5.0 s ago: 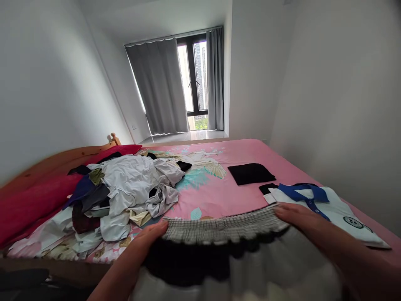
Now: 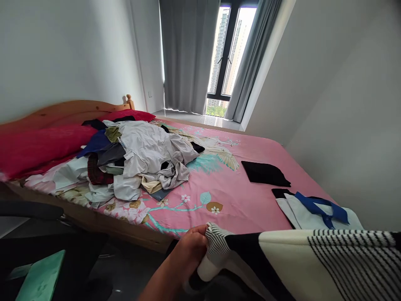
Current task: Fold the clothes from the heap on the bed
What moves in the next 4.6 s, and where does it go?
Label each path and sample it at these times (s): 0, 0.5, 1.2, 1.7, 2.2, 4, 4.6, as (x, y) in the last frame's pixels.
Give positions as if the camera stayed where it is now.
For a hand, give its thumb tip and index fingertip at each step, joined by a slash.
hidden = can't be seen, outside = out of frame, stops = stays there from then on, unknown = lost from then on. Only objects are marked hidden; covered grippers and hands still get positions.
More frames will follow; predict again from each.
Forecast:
black and cream striped shorts: (294, 263) (297, 267) (250, 180) (233, 217) (232, 220) (234, 208) (235, 216)
left hand: (213, 246)/(224, 239) (217, 253)/(219, 250) (192, 186)/(199, 185) (196, 239)/(204, 232) (198, 220)/(198, 209) (201, 174)/(198, 172) (207, 187)/(207, 180)

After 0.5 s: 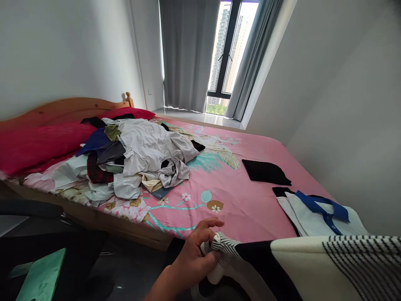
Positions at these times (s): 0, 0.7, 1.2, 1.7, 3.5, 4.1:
black and cream striped shorts: (301, 268) (252, 179) (233, 215) (233, 219) (234, 207) (236, 215)
left hand: (219, 253)/(221, 249) (193, 185)/(200, 184) (196, 237)/(204, 231) (198, 219)/(199, 208) (201, 173)/(198, 171) (208, 185)/(208, 179)

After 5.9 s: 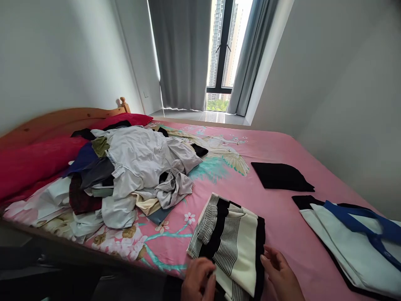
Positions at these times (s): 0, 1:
right hand: (261, 254)/(263, 249) (230, 246)/(227, 232)

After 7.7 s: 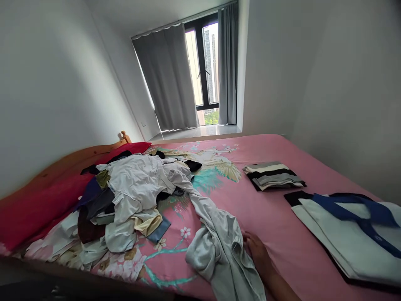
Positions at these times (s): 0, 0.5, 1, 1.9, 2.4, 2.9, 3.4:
light grey pants: (221, 247) (225, 266) outside outside outside outside outside
right hand: (245, 239)/(240, 237) (253, 277)/(252, 255) outside/(280, 297) outside unknown

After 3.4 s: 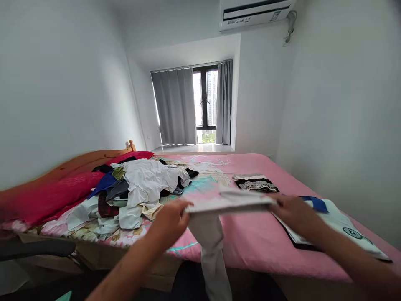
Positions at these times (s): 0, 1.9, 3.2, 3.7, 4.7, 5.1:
light grey pants: (213, 222) (243, 184) (217, 212) stops
left hand: (185, 211)/(196, 204) (175, 160)/(173, 174) (197, 242)/(193, 240) (199, 243)/(191, 240) (202, 248)/(210, 242) (196, 253)/(204, 244)
right hand: (267, 200)/(269, 209) (307, 119)/(297, 137) (250, 241)/(253, 234) (247, 238)/(250, 234) (245, 245)/(237, 240) (256, 253)/(246, 244)

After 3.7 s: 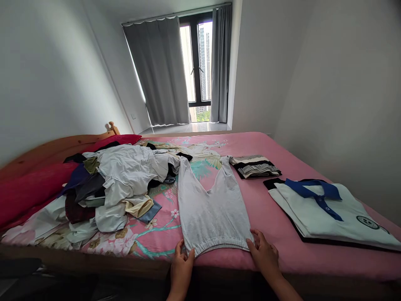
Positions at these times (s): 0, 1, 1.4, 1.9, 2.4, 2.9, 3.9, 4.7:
light grey pants: (212, 209) (212, 209) (213, 209) (213, 216) (214, 219) (212, 216) (216, 218) (215, 235)
left hand: (192, 247)/(184, 241) (196, 254)/(205, 246) (189, 260)/(199, 248) (190, 262)/(195, 255) (189, 250)/(193, 250) (192, 219)/(193, 227) (220, 249)/(221, 238) (185, 289)/(182, 279)
right hand: (249, 238)/(251, 231) (247, 247)/(237, 241) (259, 255)/(248, 244) (261, 261)/(255, 259) (257, 243)/(256, 247) (245, 215)/(243, 221) (225, 252)/(219, 243) (273, 300)/(262, 285)

